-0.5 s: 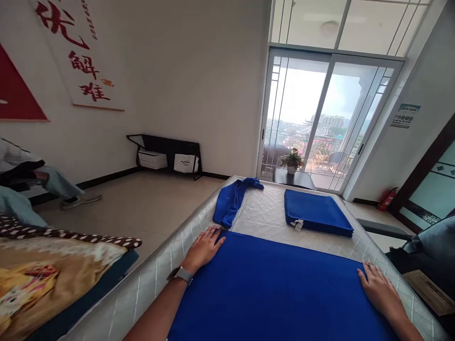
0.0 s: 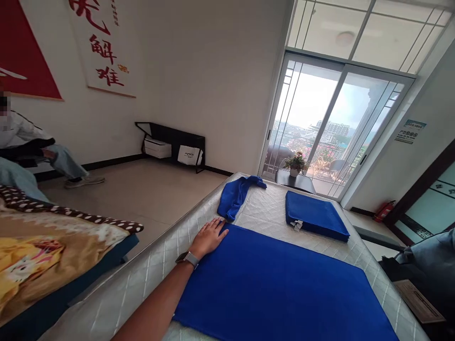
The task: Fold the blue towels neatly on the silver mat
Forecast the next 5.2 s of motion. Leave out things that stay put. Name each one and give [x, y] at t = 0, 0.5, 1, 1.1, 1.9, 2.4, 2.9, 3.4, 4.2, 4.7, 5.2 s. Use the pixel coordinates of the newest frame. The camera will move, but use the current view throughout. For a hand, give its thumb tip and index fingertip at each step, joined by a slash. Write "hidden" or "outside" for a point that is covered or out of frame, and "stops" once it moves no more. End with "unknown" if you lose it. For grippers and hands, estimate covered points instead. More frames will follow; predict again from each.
left hand: [227, 231]/[225, 221] [226, 232]/[224, 222] [224, 234]/[224, 224] [224, 234]/[224, 224] [218, 235]/[221, 226] [217, 236]/[221, 226] [225, 232]/[223, 222] [225, 236]/[228, 224] [222, 235]/[226, 226] [225, 234]/[227, 224] [228, 235]/[228, 223]

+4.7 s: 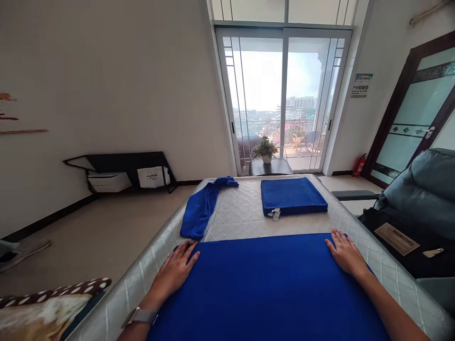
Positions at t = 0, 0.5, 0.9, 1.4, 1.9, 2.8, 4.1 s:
right hand: [328, 245]/[330, 233] [321, 243]/[321, 229] [195, 287]/[208, 262] [243, 281]/[254, 256] [334, 266]/[337, 250] [207, 314]/[218, 281] [365, 296]/[368, 274]

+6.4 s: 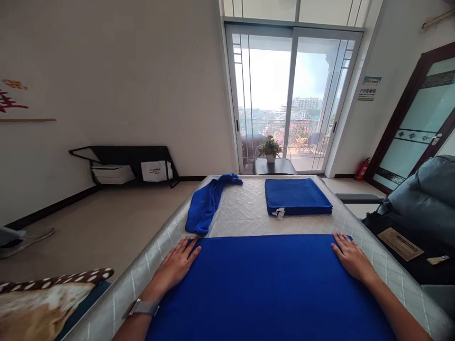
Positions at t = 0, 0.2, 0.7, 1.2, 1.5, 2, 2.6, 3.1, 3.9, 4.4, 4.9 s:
right hand: [334, 248]/[333, 235] [335, 247]/[334, 234] [276, 249]/[275, 236] [192, 267]/[202, 246] [234, 257]/[240, 239] [325, 249]/[326, 236] [336, 248]/[336, 237] [283, 252]/[284, 237] [267, 258]/[272, 241] [334, 249]/[336, 237] [334, 250]/[335, 237]

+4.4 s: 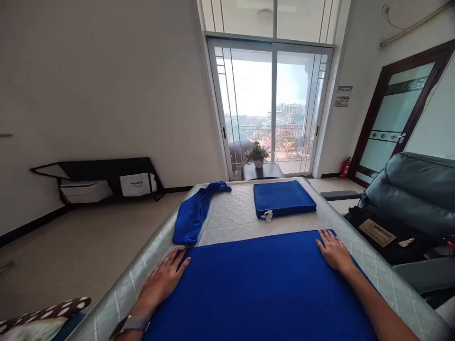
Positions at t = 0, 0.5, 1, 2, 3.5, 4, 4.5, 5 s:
left hand: [179, 269]/[186, 257] [184, 260]/[187, 249] stops
right hand: [318, 243]/[320, 232] [319, 244]/[320, 232] [322, 249]/[320, 238] [167, 338]/[187, 293] [274, 281]/[275, 259] [198, 281]/[209, 258] [284, 249]/[286, 235] [320, 242]/[319, 231]

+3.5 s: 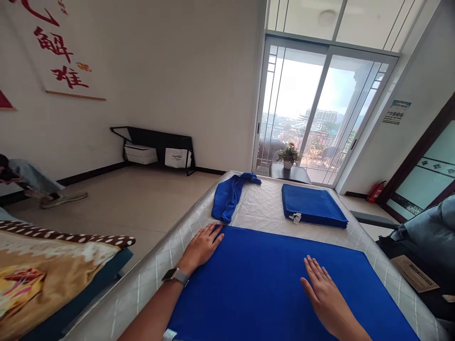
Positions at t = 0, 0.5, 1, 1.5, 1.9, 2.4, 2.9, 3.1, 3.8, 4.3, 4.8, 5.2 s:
left hand: [221, 237]/[222, 226] [221, 238]/[222, 226] [220, 238]/[222, 227] [219, 237]/[221, 227] [215, 228]/[219, 222] [222, 236]/[224, 231] [222, 238]/[223, 228] stops
right hand: [304, 283]/[304, 263] [236, 257]/[244, 241] [313, 256]/[314, 243] [350, 262]/[349, 250] [351, 265]/[348, 252] unknown

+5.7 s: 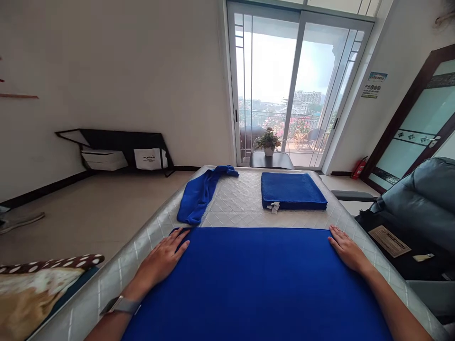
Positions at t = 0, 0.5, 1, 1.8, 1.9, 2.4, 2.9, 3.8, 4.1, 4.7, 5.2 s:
right hand: [330, 240]/[328, 228] [333, 241]/[331, 227] [169, 298]/[186, 266] [237, 292]/[253, 264] [258, 290]/[271, 263] [350, 291]/[353, 268] [361, 294]/[361, 273] [239, 260]/[248, 239] [293, 248]/[296, 232] [331, 242]/[331, 231] [290, 237]/[293, 228]

